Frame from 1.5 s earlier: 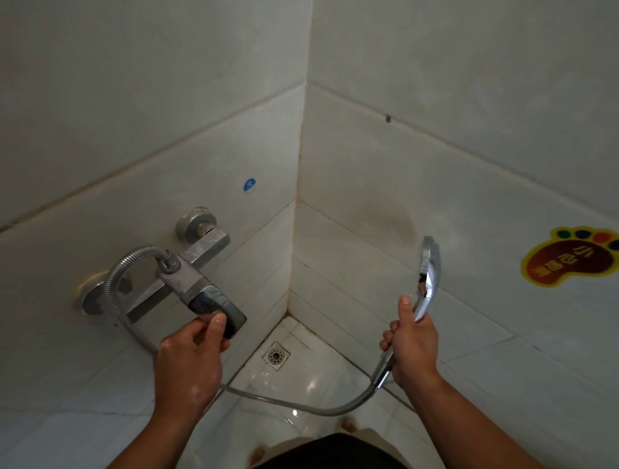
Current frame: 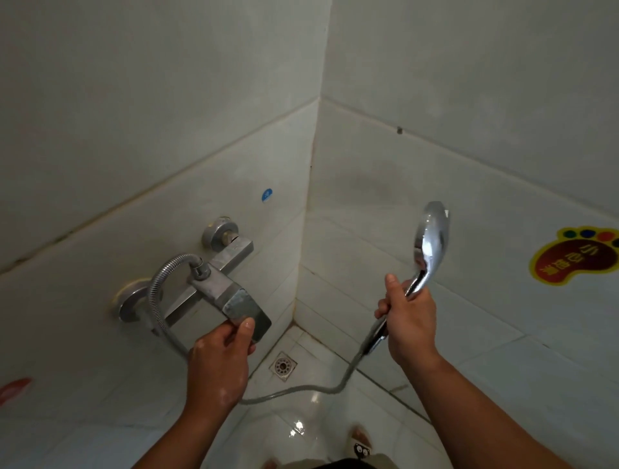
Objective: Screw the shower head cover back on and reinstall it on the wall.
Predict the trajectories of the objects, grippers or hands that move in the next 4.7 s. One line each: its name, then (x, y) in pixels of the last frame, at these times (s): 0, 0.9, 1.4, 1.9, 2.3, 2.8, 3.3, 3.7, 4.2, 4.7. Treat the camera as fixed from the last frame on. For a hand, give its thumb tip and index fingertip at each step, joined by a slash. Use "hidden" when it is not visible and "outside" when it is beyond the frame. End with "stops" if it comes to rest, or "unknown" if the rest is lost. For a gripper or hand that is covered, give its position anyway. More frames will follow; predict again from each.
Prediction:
chrome handheld shower head with hose: (428, 259) (418, 276) (411, 288) (405, 332) (384, 312) (390, 261) (381, 289) (399, 287) (394, 302) (391, 231)
left hand: (246, 318)/(258, 327) (247, 320)/(255, 317) (288, 339)/(299, 341) (322, 313)/(330, 317) (293, 339)/(287, 340) (255, 333)/(261, 336) (256, 331)/(257, 342) (245, 324)/(243, 337) (323, 369)/(313, 374) (422, 323)/(422, 312)
right hand: (387, 276)/(397, 293) (394, 299)/(408, 314) (390, 318)/(406, 330) (378, 369)/(396, 383) (368, 339)/(384, 355) (367, 282)/(379, 298) (367, 311)/(380, 331) (372, 311)/(385, 330) (383, 327)/(399, 342) (386, 269)/(390, 264)

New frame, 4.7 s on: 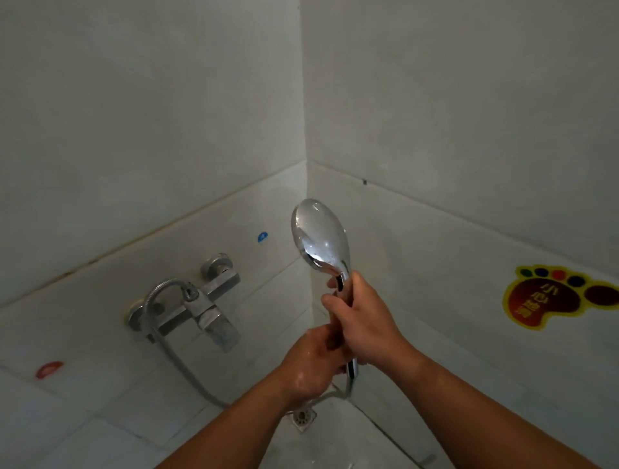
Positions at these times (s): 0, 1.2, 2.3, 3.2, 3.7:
left hand: (360, 346)/(364, 337) outside unknown
right hand: (325, 294)/(330, 291) outside unknown

